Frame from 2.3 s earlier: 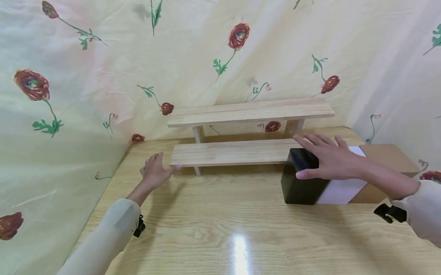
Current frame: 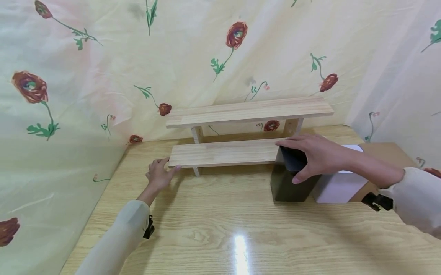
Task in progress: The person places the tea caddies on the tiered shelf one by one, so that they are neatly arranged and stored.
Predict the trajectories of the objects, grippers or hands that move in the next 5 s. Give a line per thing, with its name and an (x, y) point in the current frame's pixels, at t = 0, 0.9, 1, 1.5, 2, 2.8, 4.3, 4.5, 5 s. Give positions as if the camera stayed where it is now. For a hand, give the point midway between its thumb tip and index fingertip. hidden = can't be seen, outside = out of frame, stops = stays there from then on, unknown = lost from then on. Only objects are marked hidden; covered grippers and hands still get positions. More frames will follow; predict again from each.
black tea caddy: (294, 173) (274, 163) (271, 162) (252, 151) (239, 145) (221, 136) (211, 138) stops
right hand: (291, 162) (265, 150) (261, 149) (243, 140) (229, 133) (212, 125) (203, 125) (203, 124) (214, 122)

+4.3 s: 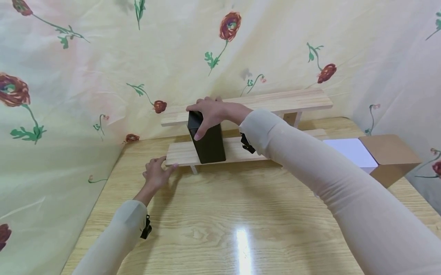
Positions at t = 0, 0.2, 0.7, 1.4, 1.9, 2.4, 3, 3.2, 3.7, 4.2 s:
white tea caddy: (350, 157) (350, 157) (350, 157) (350, 157) (350, 157) (350, 157) (350, 157) (350, 157) (340, 170) (340, 172)
right hand: (197, 123) (197, 123) (209, 120) (256, 132) (277, 140) (299, 143) (328, 154) (333, 157) (336, 160) (337, 163)

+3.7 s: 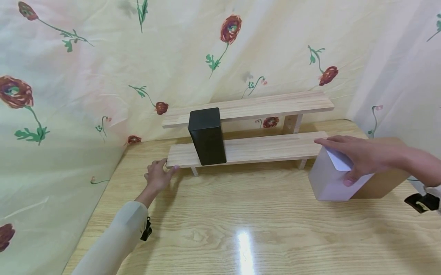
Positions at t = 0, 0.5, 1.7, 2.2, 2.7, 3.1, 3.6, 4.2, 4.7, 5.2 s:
white tea caddy: (340, 173) (340, 176) (323, 172) (318, 171) (313, 165) (305, 158) (294, 144) (278, 128) (270, 126) (261, 124)
right hand: (336, 163) (337, 165) (322, 161) (317, 160) (308, 154) (300, 147) (287, 133) (273, 114) (263, 113) (254, 111)

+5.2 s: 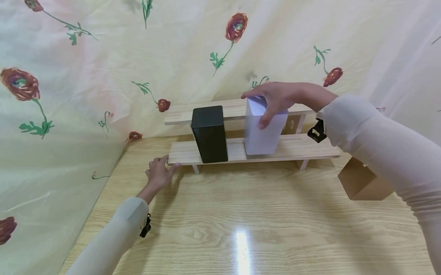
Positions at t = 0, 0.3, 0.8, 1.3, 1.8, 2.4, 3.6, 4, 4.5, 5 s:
white tea caddy: (265, 125) (260, 125) (258, 128) stops
right hand: (257, 111) (253, 112) (249, 115) (248, 116) (247, 116) (249, 110) (304, 118) (316, 125) (327, 128) (340, 136)

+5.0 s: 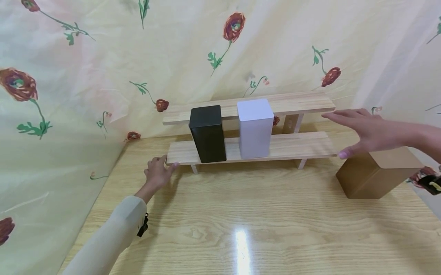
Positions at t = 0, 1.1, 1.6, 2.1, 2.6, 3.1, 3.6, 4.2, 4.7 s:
gold-brown tea caddy: (375, 169) (375, 169) (372, 170) (373, 170) (371, 163) (371, 155) (368, 139) (341, 127) (324, 124)
right hand: (338, 135) (370, 155) (371, 158) (371, 159) (371, 152) (372, 142) (368, 123) (338, 113) (324, 111)

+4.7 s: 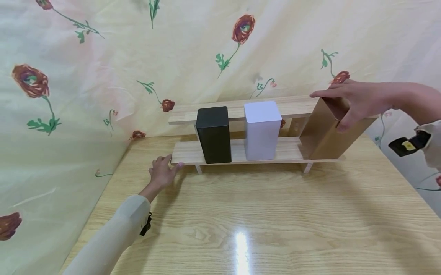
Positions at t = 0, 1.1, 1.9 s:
gold-brown tea caddy: (333, 127) (315, 130) (313, 128)
right hand: (333, 114) (310, 118) (306, 115)

